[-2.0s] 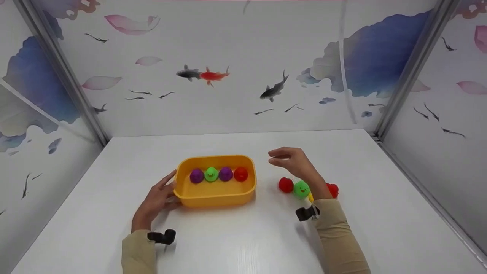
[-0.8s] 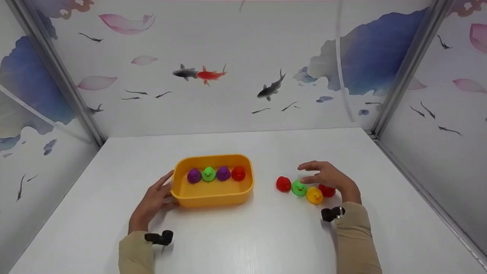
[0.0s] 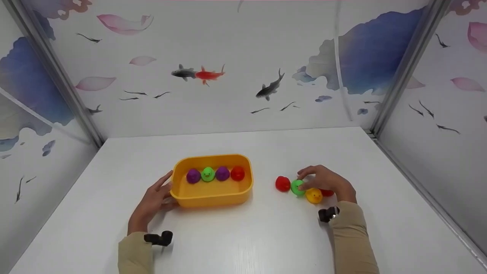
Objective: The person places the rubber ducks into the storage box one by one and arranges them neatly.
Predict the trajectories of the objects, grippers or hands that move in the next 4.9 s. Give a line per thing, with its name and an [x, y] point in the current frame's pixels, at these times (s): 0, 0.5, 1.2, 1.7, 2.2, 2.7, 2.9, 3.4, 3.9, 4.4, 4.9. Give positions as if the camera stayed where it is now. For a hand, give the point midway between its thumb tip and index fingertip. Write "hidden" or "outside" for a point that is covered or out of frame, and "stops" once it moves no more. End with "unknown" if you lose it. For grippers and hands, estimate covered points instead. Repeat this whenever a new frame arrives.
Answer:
green rubber duck: [298, 187] [295, 179] [276, 167] [253, 169] [227, 173] [211, 172] [207, 174] [196, 180] [192, 186] stops
right hand: [300, 183] [297, 176] [279, 165] [256, 166] [229, 171] [214, 172] [209, 173] [198, 180] [194, 185] [193, 188] [197, 183]

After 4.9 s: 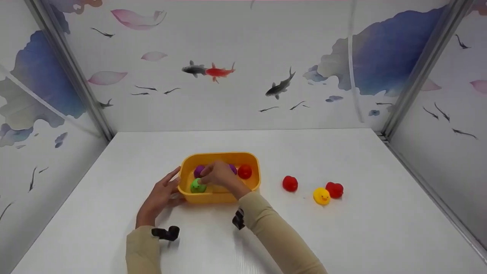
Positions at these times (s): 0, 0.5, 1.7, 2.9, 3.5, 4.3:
red rubber duck: [290, 183] [290, 183] [290, 183] [290, 182] [284, 163] [259, 154]
right hand: [204, 179] [222, 172] [295, 165] [294, 180] [287, 164] [263, 154]

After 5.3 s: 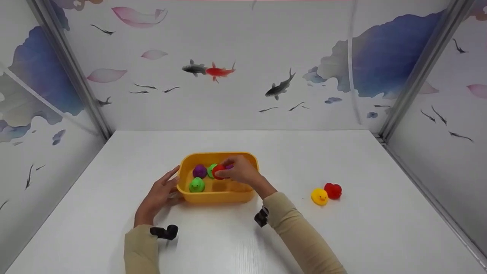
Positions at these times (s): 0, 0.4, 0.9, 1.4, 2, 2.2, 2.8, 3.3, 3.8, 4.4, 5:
red rubber duck: [219, 171] [217, 181] [213, 184] stops
yellow rubber duck: [320, 196] [320, 196] [320, 196] [320, 196] [320, 196] [320, 196] [320, 196] [320, 196] [320, 196] [319, 195] [317, 186]
right hand: [222, 172] [218, 179] [216, 182] [223, 175] [264, 167] [280, 169] [316, 167] [325, 178] [325, 191] [323, 193] [320, 185]

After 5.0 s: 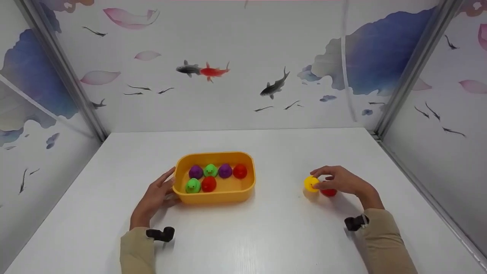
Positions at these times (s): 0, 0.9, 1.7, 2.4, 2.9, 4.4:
yellow rubber duck: [311, 184] [283, 180] [255, 172] [228, 177] [224, 181] [224, 183]
right hand: [315, 183] [286, 179] [258, 170] [231, 175] [228, 179] [250, 171]

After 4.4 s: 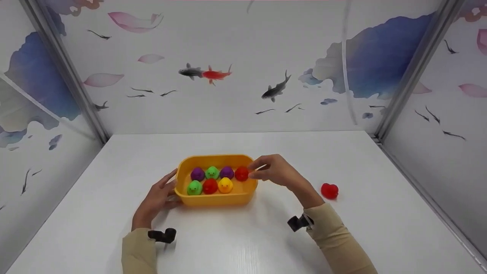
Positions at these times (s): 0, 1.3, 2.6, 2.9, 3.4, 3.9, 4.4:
red rubber duck: [330, 191] [330, 191] [328, 189] [326, 187] [317, 179] [309, 162] [280, 164]
right hand: [252, 173] [327, 166] [333, 188] [330, 185] [321, 178] [313, 163] [284, 163]

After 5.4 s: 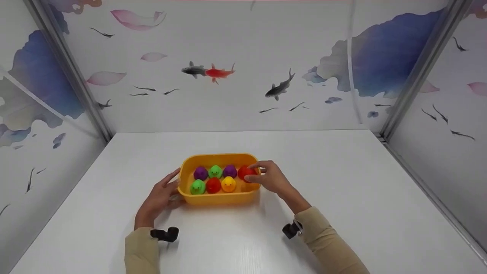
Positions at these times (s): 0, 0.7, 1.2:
red rubber duck: [250, 176] [245, 184] [245, 185]

